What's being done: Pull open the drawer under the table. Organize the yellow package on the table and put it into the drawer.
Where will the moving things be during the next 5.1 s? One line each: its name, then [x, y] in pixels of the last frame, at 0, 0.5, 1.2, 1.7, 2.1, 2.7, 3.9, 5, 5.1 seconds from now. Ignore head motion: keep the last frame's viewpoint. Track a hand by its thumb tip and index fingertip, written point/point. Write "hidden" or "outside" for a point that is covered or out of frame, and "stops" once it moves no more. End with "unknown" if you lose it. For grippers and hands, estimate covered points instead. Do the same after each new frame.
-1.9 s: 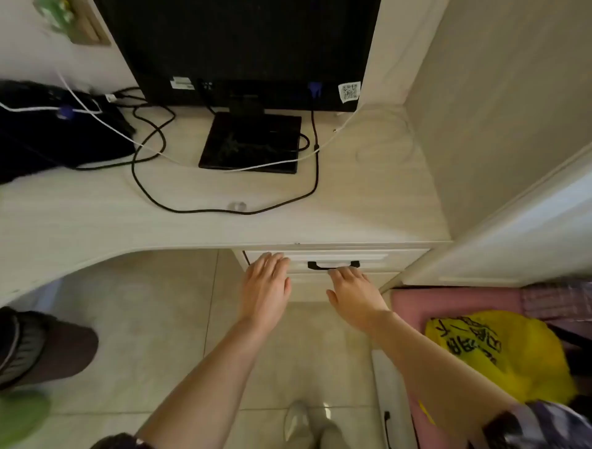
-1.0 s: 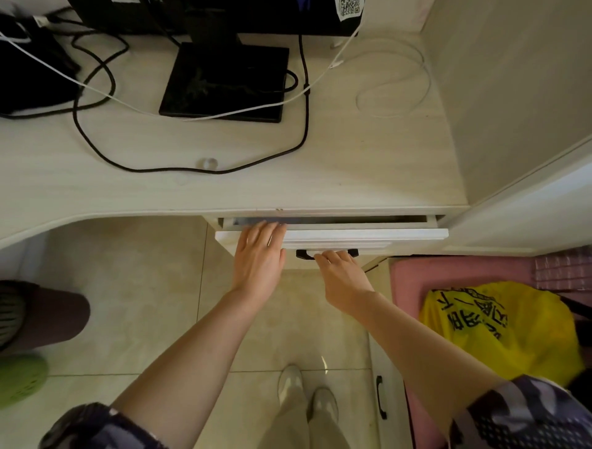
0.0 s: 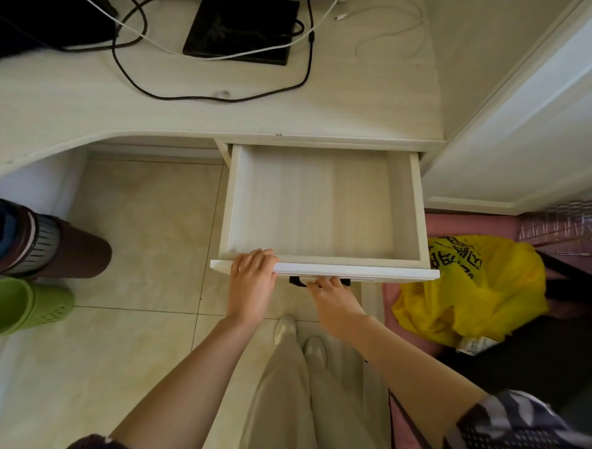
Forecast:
left hand: [272, 280]/[275, 267] [267, 297]/[275, 282] [148, 320]/[152, 297] outside outside outside outside outside outside
right hand: [326, 304]/[310, 278] [324, 323]/[311, 295] [228, 296]/[225, 278] [18, 262]/[33, 248] outside outside outside outside outside

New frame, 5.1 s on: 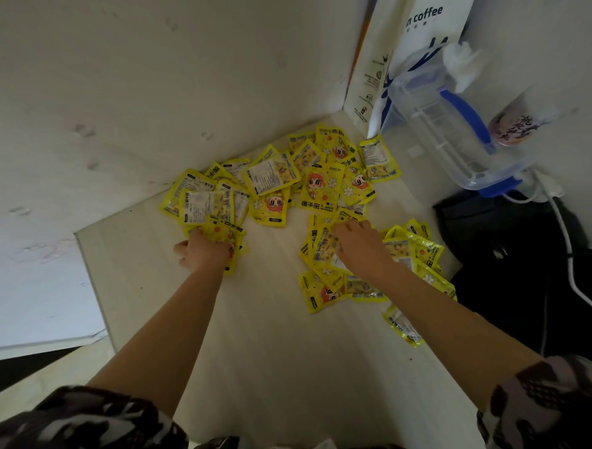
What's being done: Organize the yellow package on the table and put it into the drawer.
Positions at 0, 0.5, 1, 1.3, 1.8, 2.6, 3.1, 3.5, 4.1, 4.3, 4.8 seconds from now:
bunch of yellow packets: [218, 243] [228, 264] [281, 274] [310, 265] [314, 267] [306, 314] [302, 365] [273, 444] outside outside outside
bunch of yellow packets: [337, 248] [334, 263] [371, 278] [378, 274] [360, 272] [389, 323] [374, 400] outside outside outside outside
left hand: [228, 243]/[202, 232] [238, 266]/[209, 251] [295, 279]/[263, 250] [326, 270]/[312, 260] [324, 268]/[314, 258] [311, 314]/[298, 300] [307, 367]/[299, 348] outside/[275, 418] outside outside outside
right hand: [346, 242]/[340, 229] [341, 273]/[335, 252] [372, 282]/[376, 266] [375, 274]/[384, 266] [366, 272]/[378, 256] [396, 319]/[396, 307] [382, 398]/[386, 391] outside outside outside outside

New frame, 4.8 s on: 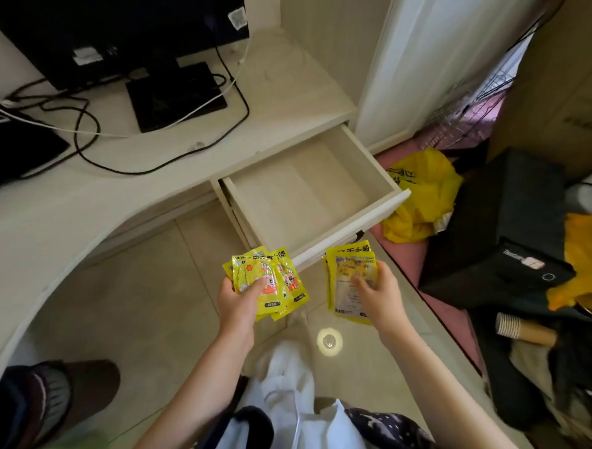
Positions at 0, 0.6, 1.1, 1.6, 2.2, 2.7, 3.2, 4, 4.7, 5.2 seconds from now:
bunch of yellow packets: [265, 283] [283, 217] [289, 228] [289, 232] [288, 229] [288, 229] [288, 229] hidden hidden hidden
bunch of yellow packets: [352, 281] [325, 193] [313, 205] [317, 214] [314, 213] [314, 213] [314, 213] hidden hidden hidden
left hand: [268, 278]/[255, 271] [284, 208]/[261, 210] [291, 223]/[278, 228] [283, 235]/[280, 236] [279, 234]/[270, 229] [232, 316]/[221, 312] [121, 446]/[110, 439] outside outside outside
right hand: [357, 274]/[358, 265] [330, 187]/[332, 183] [314, 202]/[315, 202] [328, 210]/[326, 209] [322, 194]/[316, 191] [262, 251]/[254, 247] [167, 329]/[166, 323] outside outside outside

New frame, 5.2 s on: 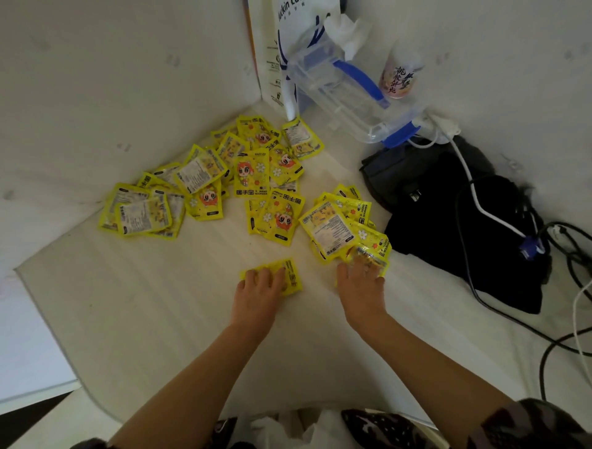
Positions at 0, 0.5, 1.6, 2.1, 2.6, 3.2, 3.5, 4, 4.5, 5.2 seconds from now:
bunch of yellow packets: [275, 278] [261, 246] [278, 214] [273, 223] [275, 216] [277, 238] [283, 274] [290, 329] [298, 422] outside
bunch of yellow packets: [364, 256] [352, 241] [343, 237] [344, 252] [354, 252] [358, 266] [370, 282] [369, 345] outside outside
left hand: [263, 314]/[272, 284] [248, 277]/[256, 260] [283, 222]/[270, 189] [275, 239]/[265, 212] [277, 218]/[265, 198] [280, 242]/[265, 233] [290, 275]/[274, 271] [297, 328]/[283, 322] [308, 426]/[302, 401] outside
right hand: [358, 310]/[353, 276] [335, 258]/[335, 251] [322, 223]/[325, 219] [350, 252]/[355, 245] [362, 242]/[365, 237] [364, 254]/[368, 246] [380, 273]/[389, 271] [384, 340]/[395, 345] outside outside

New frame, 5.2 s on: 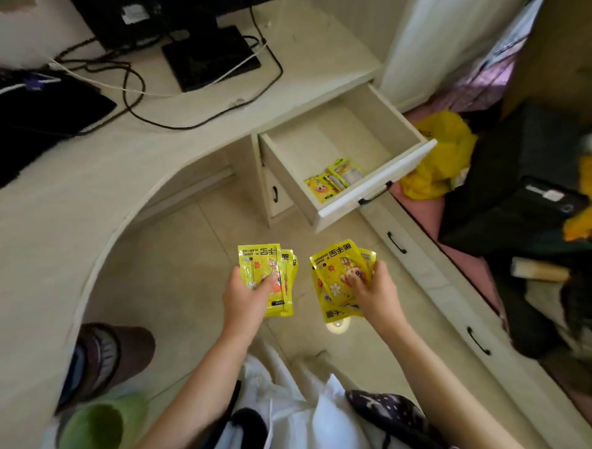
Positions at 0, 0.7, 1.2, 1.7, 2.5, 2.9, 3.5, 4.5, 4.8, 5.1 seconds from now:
bunch of yellow packets: [267, 279] [377, 198] [374, 143] [364, 144] [355, 160] [355, 162] [355, 162] hidden hidden hidden
bunch of yellow packets: [341, 280] [446, 218] [431, 136] [392, 125] [377, 148] [377, 150] [377, 150] hidden hidden hidden
left hand: [276, 277]/[261, 272] [383, 197]/[366, 191] [377, 142]/[361, 145] [361, 141]/[345, 154] [344, 175]/[337, 177] [343, 162]/[335, 162] [346, 206]/[333, 205] [178, 348]/[167, 349] [103, 317]/[96, 318] [30, 291]/[27, 293]
right hand: [352, 270]/[360, 269] [456, 211]/[462, 213] [436, 128]/[440, 128] [397, 114]/[393, 112] [393, 148]/[391, 147] [392, 131]/[389, 129] [360, 165]/[345, 163] [187, 261]/[180, 261] [116, 238]/[114, 239] [42, 217]/[39, 218]

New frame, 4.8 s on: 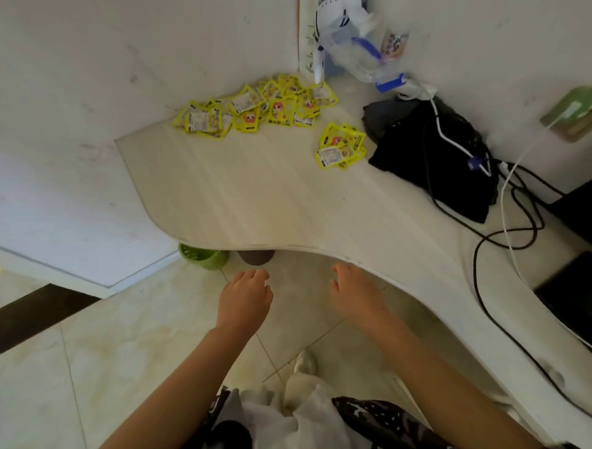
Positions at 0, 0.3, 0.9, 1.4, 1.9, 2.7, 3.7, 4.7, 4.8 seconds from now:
bunch of yellow packets: [333, 155] [333, 155] [333, 155] [342, 152] [326, 167] [338, 132] [302, 134] [299, 138] [301, 141]
bunch of yellow packets: [342, 140] [342, 140] [342, 140] [337, 138] [338, 144] [343, 158] [341, 138] [345, 144] [345, 148]
left hand: [265, 283]/[266, 273] [286, 224]/[286, 219] [314, 148]/[315, 142] [337, 157]/[330, 145] [318, 165]/[313, 158] [333, 128]/[328, 127] [302, 133]/[295, 128] [300, 134]/[292, 131] [301, 138]/[294, 134]
right hand: [335, 277]/[336, 270] [347, 215]/[347, 208] [353, 144]/[357, 143] [340, 128]/[348, 124] [334, 138]/[345, 129] [345, 157]/[343, 148] [340, 133]/[348, 129] [345, 131]/[352, 125] [345, 135]/[355, 130]

